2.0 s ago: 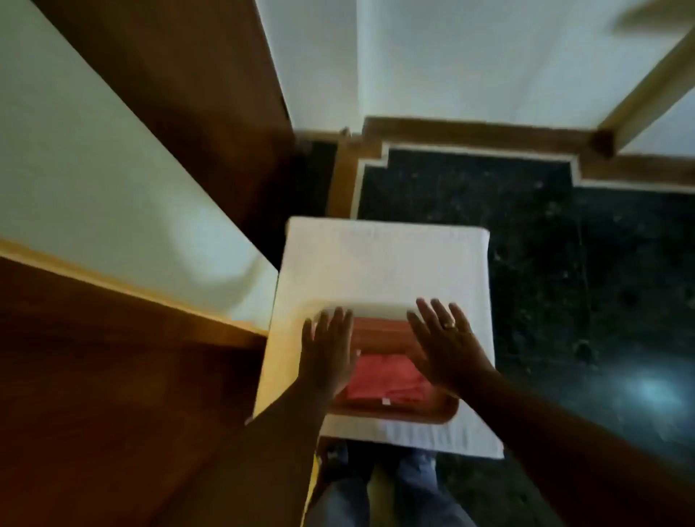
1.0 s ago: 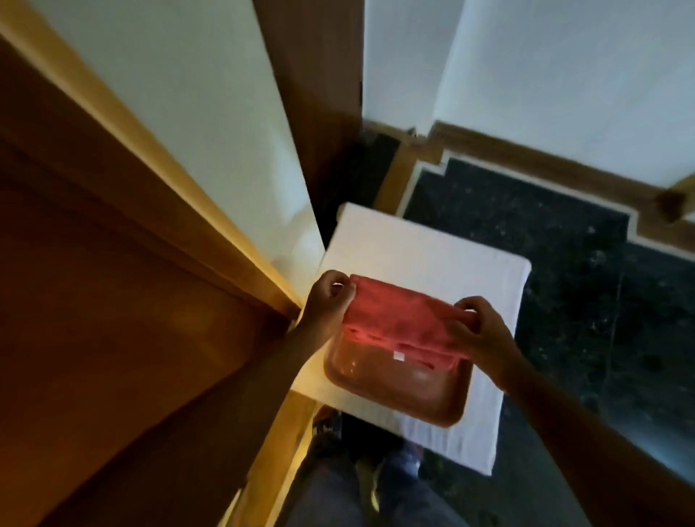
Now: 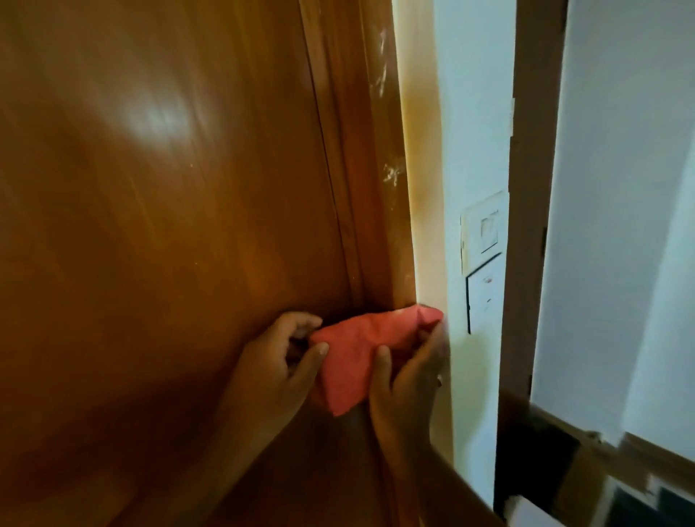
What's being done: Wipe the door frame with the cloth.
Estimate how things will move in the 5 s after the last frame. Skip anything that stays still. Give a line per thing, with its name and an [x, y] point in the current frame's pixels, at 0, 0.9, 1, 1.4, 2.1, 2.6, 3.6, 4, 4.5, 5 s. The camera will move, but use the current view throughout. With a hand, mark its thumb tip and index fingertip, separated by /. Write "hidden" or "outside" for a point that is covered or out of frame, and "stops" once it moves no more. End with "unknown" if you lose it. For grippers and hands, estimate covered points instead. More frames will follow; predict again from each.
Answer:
red cloth: [367, 348] [375, 145] [386, 254] [379, 163] [373, 171] outside outside outside outside outside
left hand: [328, 340]/[324, 323] [270, 95]/outside [272, 94]/outside [271, 97]/outside [242, 17]/outside outside outside outside outside outside
right hand: [382, 340]/[433, 314] [357, 158]/[377, 101] [366, 265]/[384, 223] [348, 180]/[370, 120] [348, 207]/[372, 133] outside outside outside outside outside

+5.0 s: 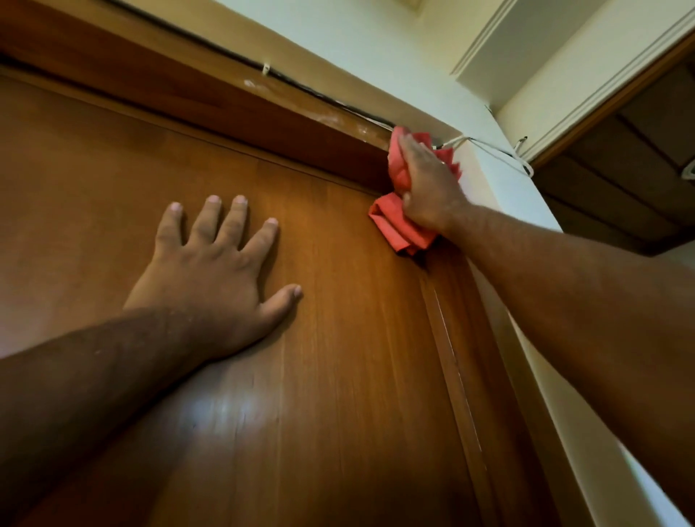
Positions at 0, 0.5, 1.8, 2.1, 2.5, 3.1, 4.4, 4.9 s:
red cloth: [408, 196] [413, 199] [359, 188] [196, 101] [346, 139] [441, 224] outside hidden
left hand: [301, 282]/[273, 208] [302, 285]/[272, 213] [57, 257]/[21, 156] [55, 256]/[23, 158] [66, 256]/[31, 167] [373, 361]/[344, 288] [380, 449]/[347, 359] unknown
right hand: [410, 194]/[402, 147] [390, 200]/[409, 137] [340, 181]/[350, 142] [182, 129]/[144, 27] [333, 151]/[300, 74] [423, 212]/[428, 162] outside outside

